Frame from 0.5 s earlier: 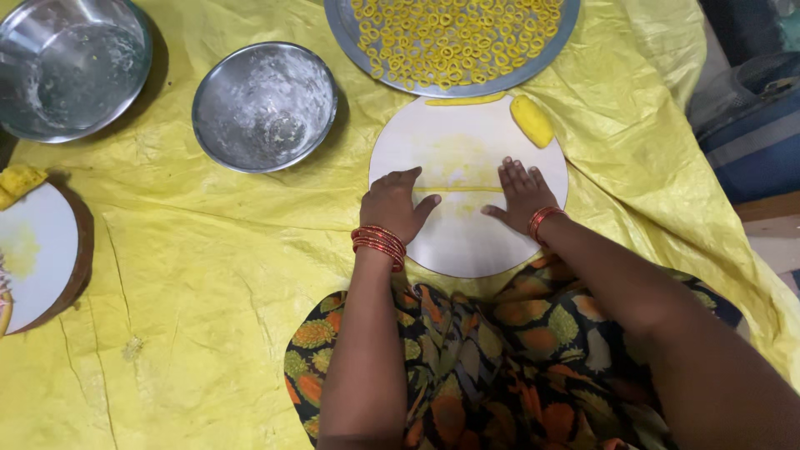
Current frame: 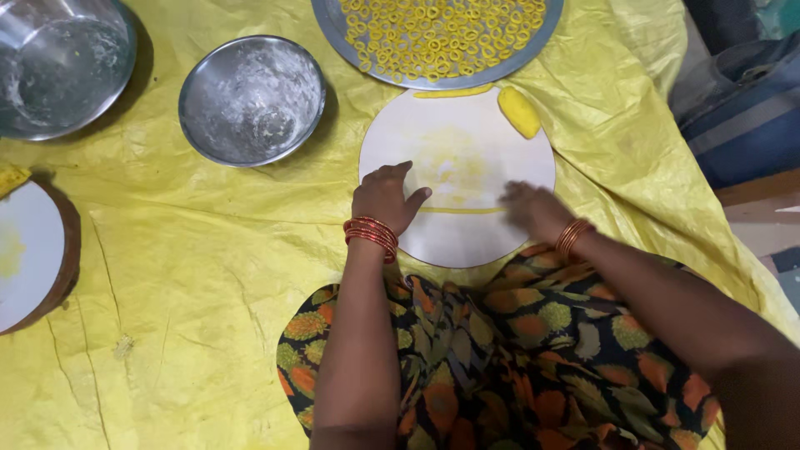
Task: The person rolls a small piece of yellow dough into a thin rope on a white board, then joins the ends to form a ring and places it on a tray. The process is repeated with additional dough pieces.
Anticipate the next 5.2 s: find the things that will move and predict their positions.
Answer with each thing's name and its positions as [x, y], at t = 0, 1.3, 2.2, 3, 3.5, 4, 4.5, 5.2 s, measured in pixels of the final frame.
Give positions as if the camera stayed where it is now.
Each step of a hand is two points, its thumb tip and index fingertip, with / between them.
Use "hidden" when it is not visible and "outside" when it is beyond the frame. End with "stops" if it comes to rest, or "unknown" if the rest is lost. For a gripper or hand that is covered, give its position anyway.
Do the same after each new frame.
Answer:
long thin yellow dough rope: [455, 210] [439, 207] [418, 215] stops
short yellow dough strand: hidden hidden [492, 202] [474, 201] [463, 201] [468, 187] [459, 196] [463, 194]
left hand: [429, 191]/[406, 165] [502, 236]/[501, 200] [455, 181]/[496, 169] [423, 177]/[477, 150] [393, 179]/[450, 142] [406, 178]/[465, 138] [408, 182]/[463, 141] [402, 180]/[457, 139]
right hand: [504, 223]/[500, 202] [526, 183]/[528, 179] [513, 212]/[495, 189] [481, 240]/[480, 182] [505, 243]/[497, 187] [484, 231]/[478, 169] [466, 246]/[467, 183] [473, 241]/[472, 181]

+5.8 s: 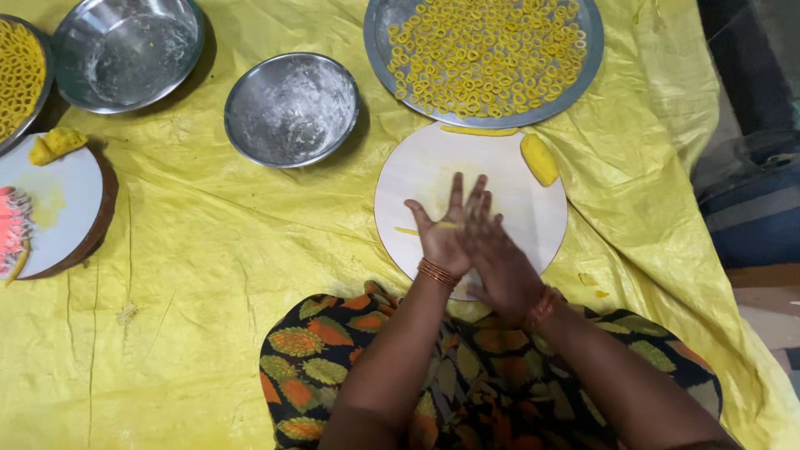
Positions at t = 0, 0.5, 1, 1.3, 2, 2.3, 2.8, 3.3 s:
short yellow dough strand: [454, 225] [470, 239] [469, 238] [469, 237] [460, 233] [466, 242] [512, 217] [513, 219]
left hand: [404, 202]/[462, 174] [402, 197]/[458, 167] [401, 192]/[453, 166] [404, 202]/[455, 173] [404, 198]/[459, 173] [414, 196]/[469, 173] [497, 221]/[497, 211] [496, 216]/[491, 201]
right hand: [457, 286]/[460, 225] [454, 294]/[454, 237] [450, 303]/[446, 243] [453, 288]/[452, 230] [481, 261]/[474, 221] [489, 246]/[490, 234] [534, 224]/[533, 207] [534, 214]/[533, 200]

